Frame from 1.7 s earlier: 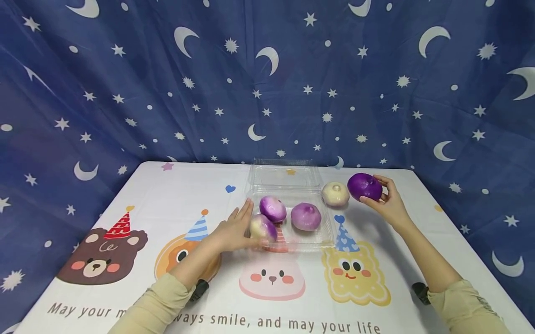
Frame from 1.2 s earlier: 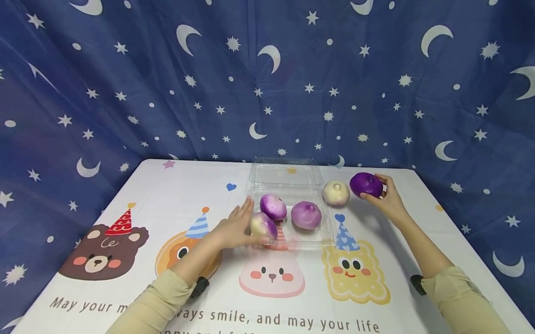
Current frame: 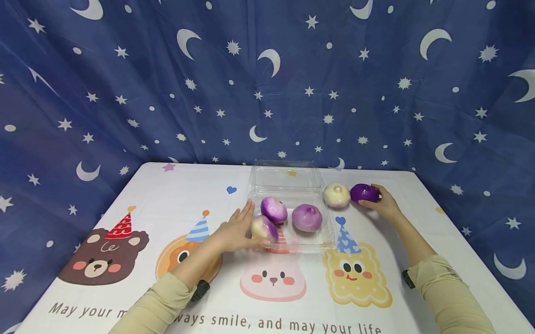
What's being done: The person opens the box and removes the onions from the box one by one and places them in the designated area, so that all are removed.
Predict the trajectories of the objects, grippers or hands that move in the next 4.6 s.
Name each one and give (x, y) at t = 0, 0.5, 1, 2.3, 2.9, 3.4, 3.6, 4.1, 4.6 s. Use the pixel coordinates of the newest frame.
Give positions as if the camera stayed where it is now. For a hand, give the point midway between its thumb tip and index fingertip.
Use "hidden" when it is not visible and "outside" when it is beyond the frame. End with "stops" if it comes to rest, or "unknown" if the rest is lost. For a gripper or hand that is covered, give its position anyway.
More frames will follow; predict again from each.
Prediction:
right hand: (366, 193) (365, 192) (365, 190) (346, 186) (320, 196) (312, 208) (311, 209) (309, 212) (309, 213)

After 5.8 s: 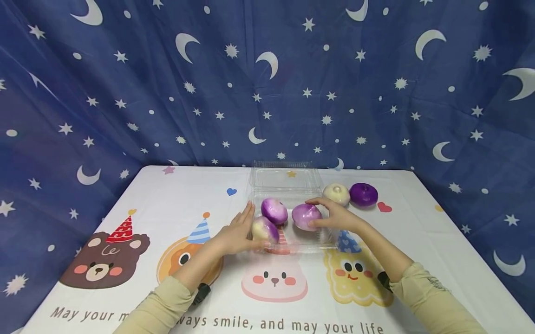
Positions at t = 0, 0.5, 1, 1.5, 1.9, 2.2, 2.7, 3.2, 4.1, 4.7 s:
light purple onion: (307, 217) (308, 210) (315, 210) (331, 214) (341, 210) (355, 204) (378, 194) (387, 188) stops
right hand: (308, 213) (310, 207) (317, 209) (332, 212) (344, 209) (358, 204) (379, 193) (390, 186) (394, 185) (390, 188)

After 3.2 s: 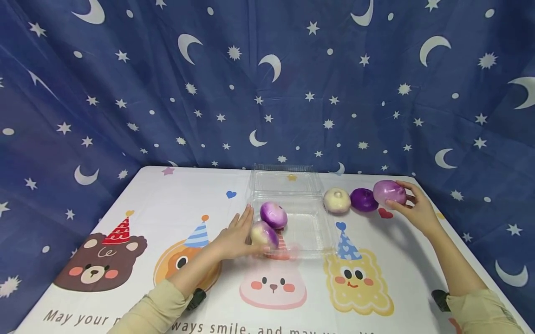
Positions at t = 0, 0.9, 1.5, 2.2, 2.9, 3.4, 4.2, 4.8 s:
right hand: (391, 192) (395, 191) (392, 194) (390, 196) (388, 193) (381, 189) (361, 184) (314, 190)

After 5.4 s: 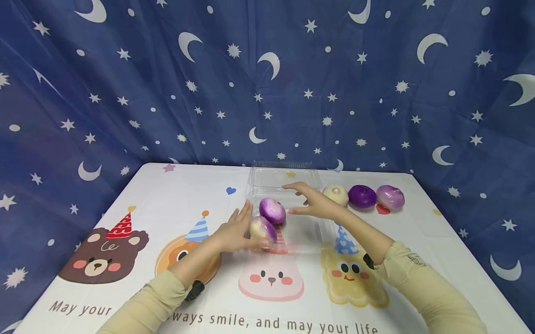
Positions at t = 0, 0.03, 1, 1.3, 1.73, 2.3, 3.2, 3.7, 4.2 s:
purple onion with white patch: (273, 212) (273, 212) (273, 212) (272, 213) (272, 214) (275, 212) (285, 208) (291, 210) (303, 208)
right hand: (285, 199) (284, 200) (271, 210) (270, 213) (269, 214) (272, 214) (282, 209) (288, 210) (301, 208)

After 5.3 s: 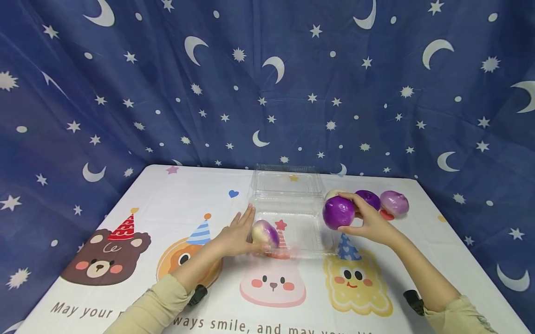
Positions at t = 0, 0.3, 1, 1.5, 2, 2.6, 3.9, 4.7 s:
purple onion with white patch: (339, 212) (344, 216) (353, 220) (353, 224) (350, 227) (349, 228) (354, 229) (354, 229)
right hand: (338, 211) (345, 217) (351, 220) (353, 224) (351, 228) (350, 228) (345, 209) (308, 212)

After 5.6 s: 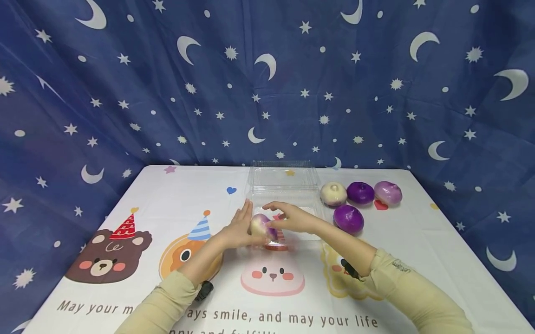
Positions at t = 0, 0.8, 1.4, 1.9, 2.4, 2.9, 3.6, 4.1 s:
cream onion with purple patch: (262, 228) (264, 227) (266, 225) (270, 220) (276, 213) (287, 208) (297, 203) (314, 200)
right hand: (264, 217) (254, 220) (257, 218) (262, 211) (267, 204) (280, 199) (293, 198) (307, 197)

